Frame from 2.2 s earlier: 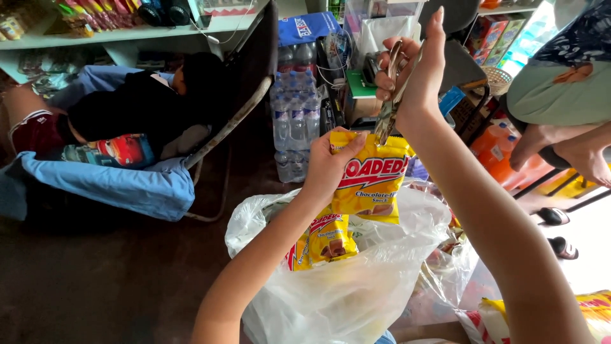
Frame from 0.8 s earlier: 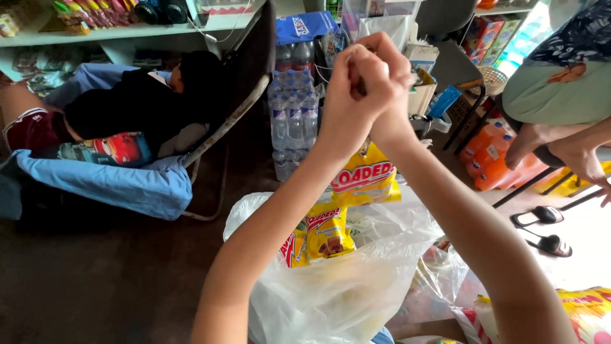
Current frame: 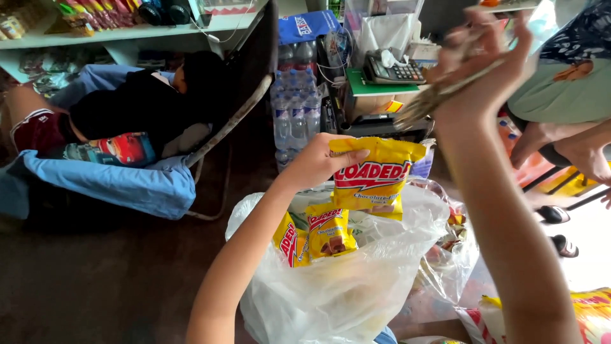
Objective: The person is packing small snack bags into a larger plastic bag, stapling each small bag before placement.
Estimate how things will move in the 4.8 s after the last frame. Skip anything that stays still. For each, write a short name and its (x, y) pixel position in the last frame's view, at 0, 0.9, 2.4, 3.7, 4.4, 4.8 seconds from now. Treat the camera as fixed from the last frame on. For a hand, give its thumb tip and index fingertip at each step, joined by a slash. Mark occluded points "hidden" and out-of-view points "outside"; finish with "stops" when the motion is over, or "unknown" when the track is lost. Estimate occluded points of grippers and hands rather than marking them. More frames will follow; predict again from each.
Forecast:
metal plier stapler: (441, 94) (413, 174) outside (399, 180) (409, 170) (440, 167)
yellow Loaded snack bag: (373, 177) (357, 196) (330, 221) (333, 251) stops
yellow Loaded snack bag: hidden hidden outside (377, 187) (362, 188) (348, 182)
left hand: (365, 155)/(371, 152) (358, 182)/(362, 174) (316, 229)/(316, 226) (380, 198)/(375, 155) (355, 168)/(355, 154) (332, 156)/(337, 167)
right hand: (517, 20)/(468, 18) (383, 175)/(388, 176) outside (377, 170)/(382, 173) (384, 151)/(391, 170) (515, 127)/(473, 138)

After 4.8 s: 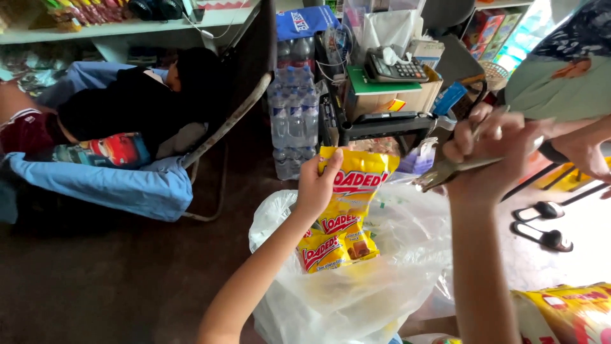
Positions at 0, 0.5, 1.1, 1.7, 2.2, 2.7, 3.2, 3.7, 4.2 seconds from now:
metal plier stapler: (453, 166) (410, 125) (403, 125) (399, 133) (403, 135) (411, 134) (409, 133) stops
yellow Loaded snack bag: (355, 182) (370, 189) (375, 199) (372, 202) (375, 205) (381, 205) stops
left hand: (338, 155)/(343, 167) (362, 166)/(367, 161) (360, 170)/(370, 172) (357, 171)/(369, 173) (359, 172)/(370, 174) (366, 173)/(375, 175) (364, 174)/(374, 177) stops
right hand: (534, 125)/(489, 136) (488, 75)/(408, 59) (459, 56)/(395, 76) (450, 59)/(392, 82) (456, 61)/(401, 86) (468, 60)/(411, 85) (461, 55)/(407, 84) (462, 52)/(406, 81) (454, 56)/(402, 85)

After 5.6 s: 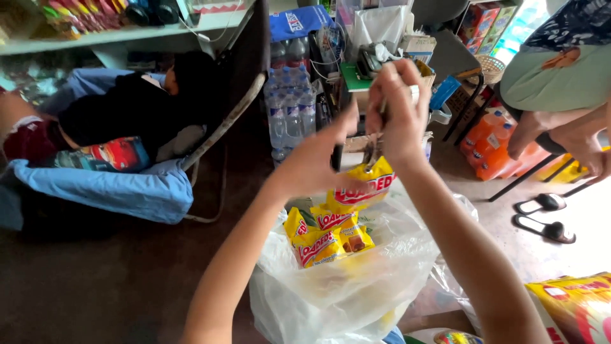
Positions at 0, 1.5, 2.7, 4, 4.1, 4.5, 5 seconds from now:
metal plier stapler: (380, 129) (401, 248) (435, 291) outside outside outside (492, 230)
yellow Loaded snack bag: (361, 186) (350, 198) (370, 233) (374, 231) (374, 231) (374, 231) hidden
yellow Loaded snack bag: hidden hidden hidden outside outside outside (462, 183)
large white plastic bag: (342, 270) (339, 269) (344, 260) (339, 249) stops
left hand: (373, 188)/(356, 99) (344, 176)/(347, 175) (369, 217)/(363, 219) (384, 223)/(389, 214) (386, 222)/(394, 214) (397, 222)/(402, 216) (434, 194)/(412, 154)
right hand: (384, 72)/(378, 88) (378, 262)/(386, 225) (411, 300)/(425, 303) outside outside outside (494, 195)/(491, 195)

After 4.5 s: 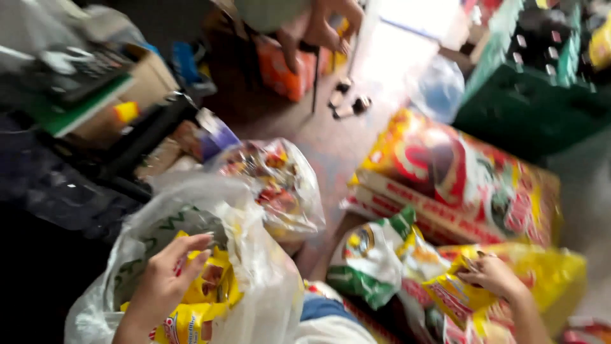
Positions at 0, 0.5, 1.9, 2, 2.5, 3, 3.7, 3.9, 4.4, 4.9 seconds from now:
metal plier stapler: (477, 264) (283, 194) (111, 223) (62, 221) (44, 238) (24, 248) (6, 257) (7, 254) outside outside
yellow Loaded snack bag: (460, 287) (231, 172) (116, 298) (121, 299) (112, 322) (112, 321) (121, 308) (123, 305) (119, 308) (69, 333)
left hand: (207, 257)/(211, 241) (193, 229)/(154, 191) (50, 287)/(86, 255) (67, 284)/(98, 260) (54, 295)/(89, 275) (49, 296)/(84, 281) (53, 289)/(89, 268) (55, 287)/(91, 268) (43, 289)/(85, 268) (1, 312)/(29, 248)
right hand: (459, 276)/(463, 278) (260, 165)/(260, 166) (155, 150)/(47, 137) (69, 137)/outside (22, 151)/outside outside outside outside outside outside

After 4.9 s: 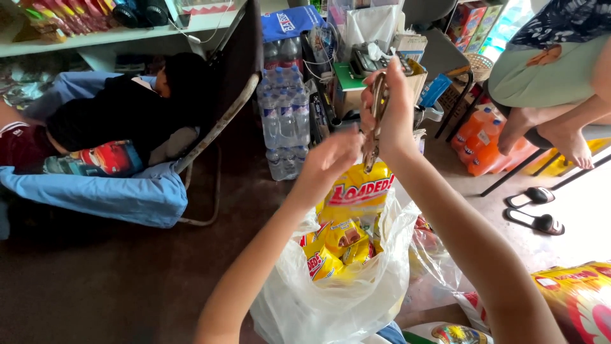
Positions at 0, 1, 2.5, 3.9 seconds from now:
metal plier stapler: (375, 122) (440, 93) (402, 193) (424, 251)
yellow Loaded snack bag: (357, 191) (365, 190) (358, 198) (357, 228)
large white plastic bag: (334, 268) (334, 268) (334, 268) (335, 243)
left hand: (358, 155)/(364, 136) (359, 176)/(366, 169) (356, 166)/(361, 160) (345, 206)/(332, 211)
right hand: (392, 63)/(368, 86) (515, 37)/(454, 30) (376, 176)/(376, 177) (404, 260)/(425, 266)

